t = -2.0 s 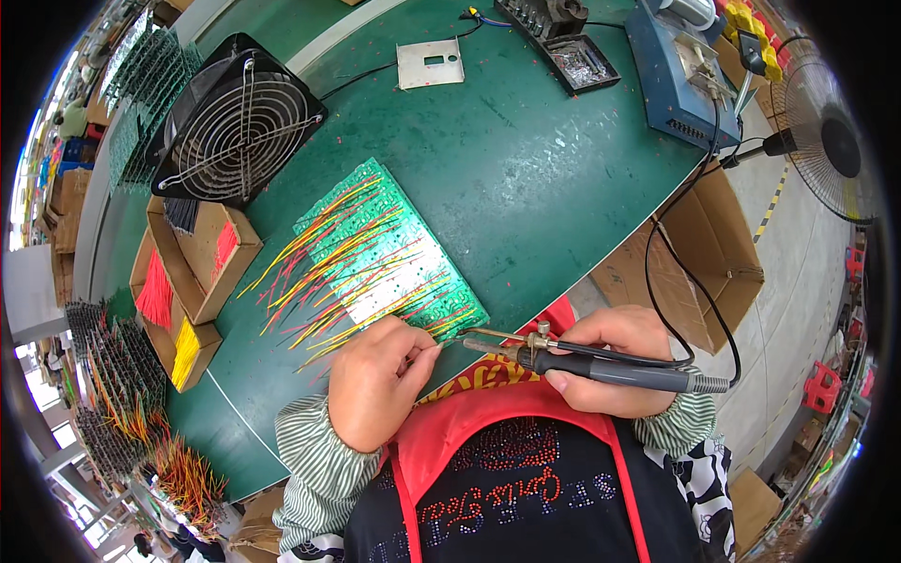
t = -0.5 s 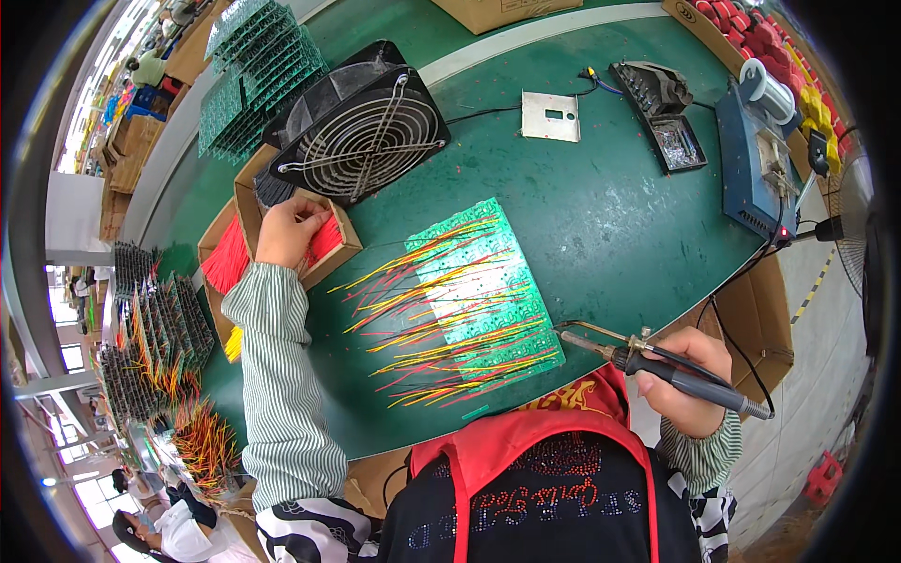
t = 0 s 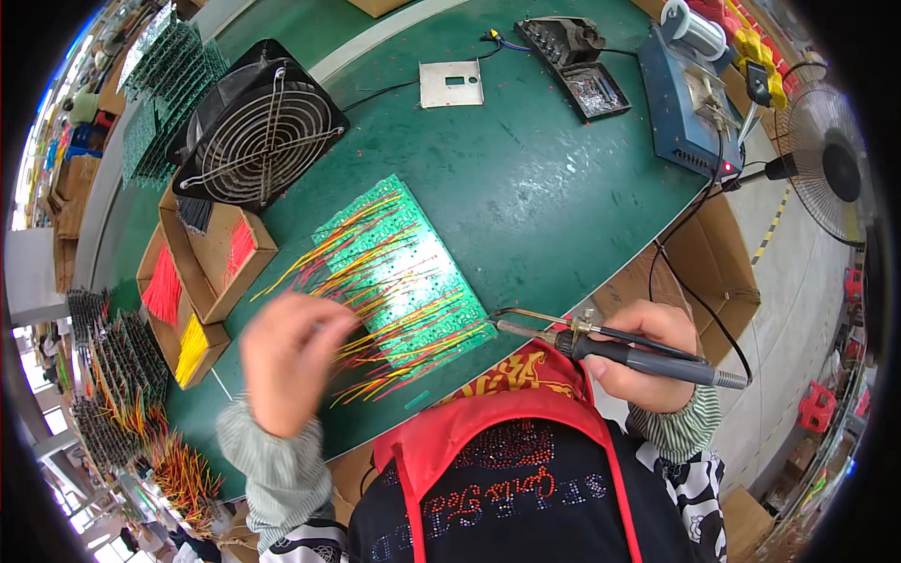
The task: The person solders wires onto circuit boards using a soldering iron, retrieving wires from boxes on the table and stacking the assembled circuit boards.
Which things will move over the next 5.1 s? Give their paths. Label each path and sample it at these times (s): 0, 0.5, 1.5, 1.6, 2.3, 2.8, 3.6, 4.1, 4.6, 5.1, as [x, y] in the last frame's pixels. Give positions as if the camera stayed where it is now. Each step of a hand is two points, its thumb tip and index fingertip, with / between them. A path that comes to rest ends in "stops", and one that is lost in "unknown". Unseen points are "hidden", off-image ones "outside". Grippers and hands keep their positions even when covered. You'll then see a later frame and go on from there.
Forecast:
grey soldering iron: [622, 355] [622, 370] [634, 334] [631, 330] [633, 293] [607, 274] [595, 253] [566, 202] [536, 176] [554, 195]
green circuit board with red and yellow wires: [404, 274] [404, 274] [404, 274] [404, 274] [259, 370] [168, 504] [182, 500] stops
left hand: [340, 319]/[334, 312] [467, 353]/[460, 346] [348, 249]/[335, 224] [338, 232]/[322, 207] [189, 411]/[175, 396] [190, 533]/[196, 531] [187, 305]/[177, 304] [188, 264]/[185, 267] [179, 262]/[177, 267] [165, 269]/[165, 261]
right hand: [589, 365]/[600, 339] [588, 375]/[599, 352] [602, 346]/[610, 320] [600, 341]/[608, 316] [613, 284]/[619, 269] [596, 272]/[599, 255] [570, 252]/[581, 234] [543, 198]/[556, 190] [541, 196]/[542, 189] [551, 218]/[555, 207]

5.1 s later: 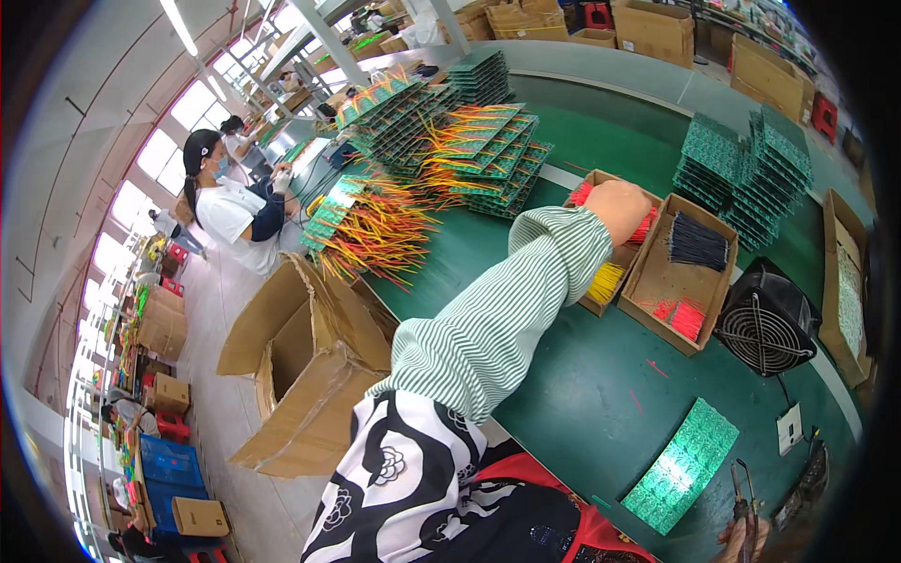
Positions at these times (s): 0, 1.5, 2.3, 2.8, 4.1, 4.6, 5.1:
grey soldering iron: [746, 521] [732, 529] [727, 511] [722, 500] [727, 516] [728, 507] [729, 516]
bunch of red wires: hidden [679, 380] [681, 404] [682, 402] [697, 417] [693, 415] [701, 381]
left hand: [626, 215]/[630, 211] [678, 389]/[674, 379] [684, 416]/[684, 406] [685, 417]/[680, 406] [696, 426]/[700, 418] [693, 426]/[694, 416] [700, 384]/[701, 376]
right hand: [737, 526]/[737, 524] [725, 516]/[733, 514] [718, 495]/[728, 492] [714, 484]/[722, 482] [721, 497]/[728, 496] [721, 492]/[729, 489] [723, 501]/[730, 500]

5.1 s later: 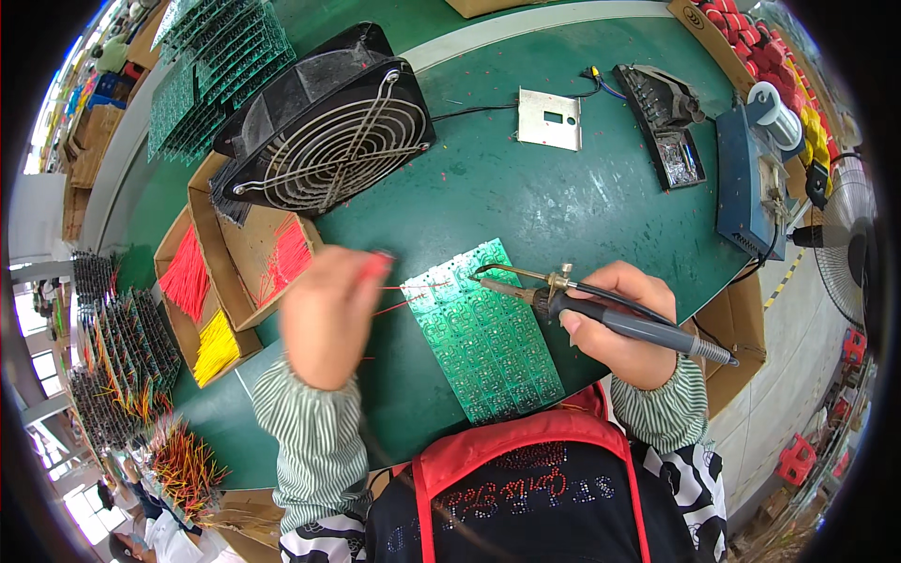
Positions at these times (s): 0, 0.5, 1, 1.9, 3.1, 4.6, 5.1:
grey soldering iron: [602, 315] [618, 306] [609, 305] [637, 305] [615, 350] [604, 351] [595, 348]
bunch of red wires: [373, 269] [450, 271] [449, 272] [470, 263] [392, 325] [439, 320] [440, 317]
left hand: [376, 273]/[368, 265] [461, 277]/[450, 268] [462, 279]/[450, 269] [477, 267]/[468, 259] [400, 324]/[393, 315] [451, 325]/[438, 320] [456, 323]/[444, 317]
right hand: [568, 317]/[580, 299] [584, 308]/[594, 292] [574, 308]/[583, 287] [605, 304]/[616, 289] [584, 354]/[597, 335] [571, 357]/[582, 335] [565, 352]/[576, 330]

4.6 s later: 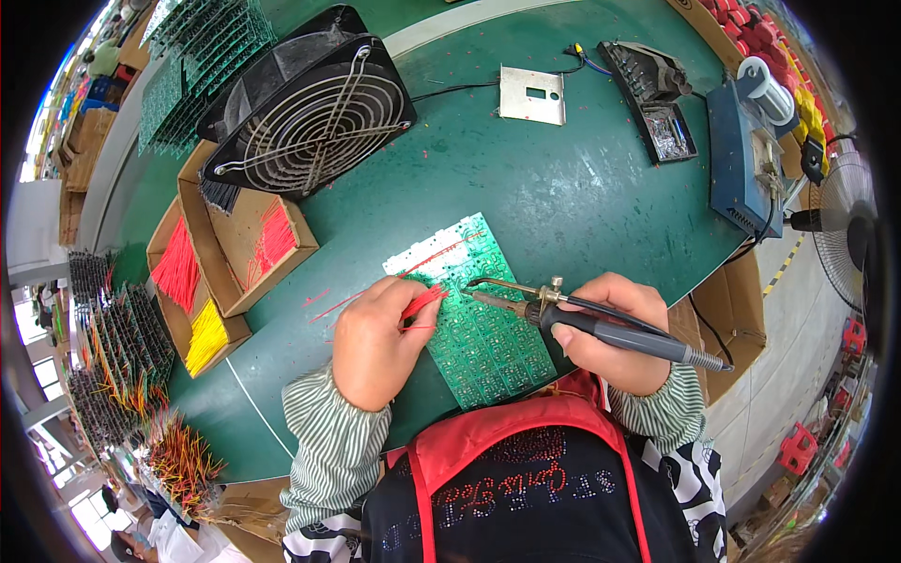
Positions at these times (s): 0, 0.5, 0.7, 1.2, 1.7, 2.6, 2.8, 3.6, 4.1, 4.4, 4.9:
grey soldering iron: [594, 327] [585, 324] [593, 321] [615, 318] [611, 315] [637, 311] [634, 308] [594, 372] [578, 369] [581, 366] [601, 365]
bunch of red wires: [422, 300] [424, 297] [424, 297] [444, 286] [445, 282] [473, 272] [473, 270] [397, 348] [414, 340] [413, 339] [429, 338]
left hand: [435, 305]/[421, 300] [440, 302]/[428, 297] [438, 303]/[426, 297] [448, 294]/[439, 286] [460, 293]/[448, 286] [483, 279]/[472, 270] [483, 277]/[474, 269] [413, 349]/[400, 343] [430, 345]/[420, 338] [430, 349]/[417, 339] [427, 339]/[419, 335]
right hand: [559, 333]/[570, 309] [552, 328]/[564, 305] [560, 328]/[570, 304] [583, 322]/[591, 302] [579, 320]/[588, 297] [605, 312]/[615, 294] [600, 311]/[611, 292] [556, 377]/[569, 356] [538, 370]/[549, 352] [544, 370]/[556, 352] [569, 371]/[579, 348]

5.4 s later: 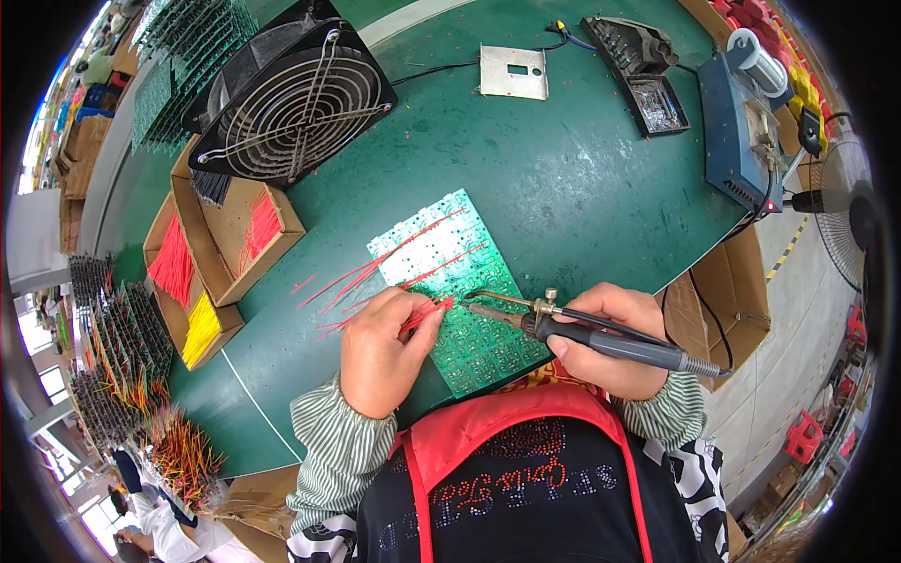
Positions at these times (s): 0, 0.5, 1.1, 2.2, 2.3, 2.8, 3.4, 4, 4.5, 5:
grey soldering iron: [591, 339] [597, 337] [620, 334] [640, 324] [639, 325] [640, 323] [628, 362] [580, 380] stops
bunch of red wires: [421, 316] [429, 312] [451, 299] [457, 291] [474, 284] [475, 284] [348, 299] [422, 352] stops
right hand: [556, 346]/[566, 323] [564, 344]/[576, 321] [586, 337]/[596, 317] [607, 327]/[618, 308] [608, 326]/[620, 308] [607, 325]/[616, 306] [598, 366]/[609, 346] [543, 382]/[556, 365] [551, 382]/[564, 365] [542, 385]/[554, 364]

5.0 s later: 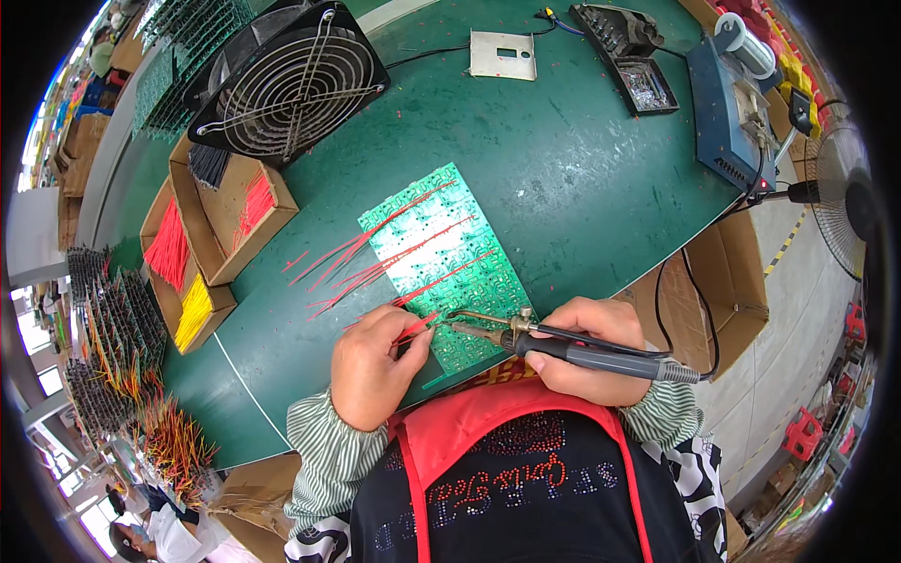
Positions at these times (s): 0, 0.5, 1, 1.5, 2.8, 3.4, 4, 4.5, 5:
grey soldering iron: [574, 352] [593, 354] [602, 347] [597, 343] [625, 335] [645, 332] [648, 332] [611, 383] [586, 385]
bunch of red wires: [417, 328] [372, 308] [434, 324] [440, 321] [464, 310] [485, 298] [488, 296] [427, 360] [432, 362]
left hand: [427, 335]/[417, 331] [362, 321]/[355, 318] [440, 329]/[429, 325] [444, 324]/[435, 321] [463, 315]/[455, 311] [488, 301]/[477, 298] [487, 302]/[479, 298] [422, 365]/[421, 359] [436, 364]/[432, 358]
right hand: [535, 358]/[547, 336] [557, 357]/[570, 339] [567, 353]/[581, 330] [563, 350]/[575, 328] [592, 341]/[603, 318] [616, 333]/[626, 314] [619, 335]/[630, 314] [576, 387]/[588, 367] [549, 388]/[557, 368]

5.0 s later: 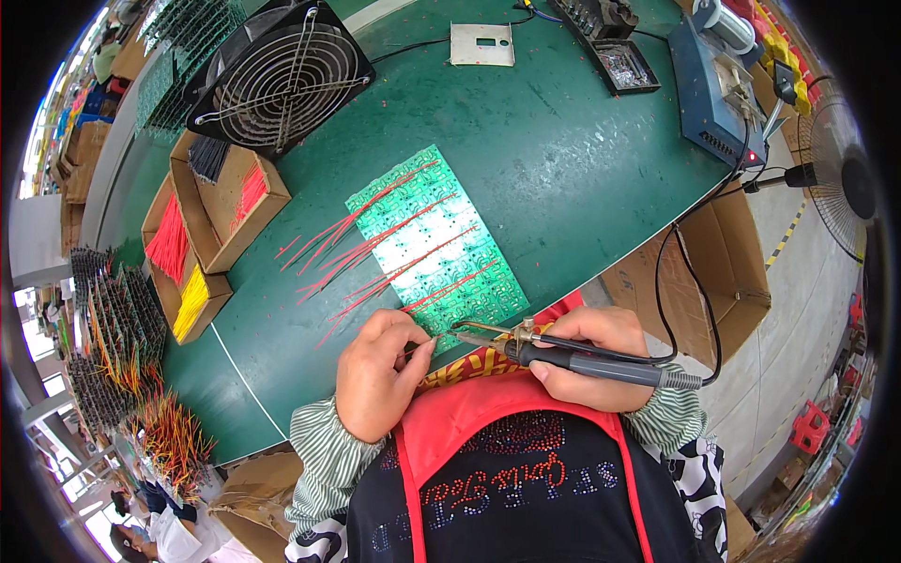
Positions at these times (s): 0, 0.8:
grey soldering iron: [577, 362] [586, 300]
bunch of red wires: [422, 345] [359, 352]
left hand: [426, 348]/[423, 341] [359, 353]/[356, 345]
right hand: [539, 366]/[546, 344] [551, 314]/[564, 286]

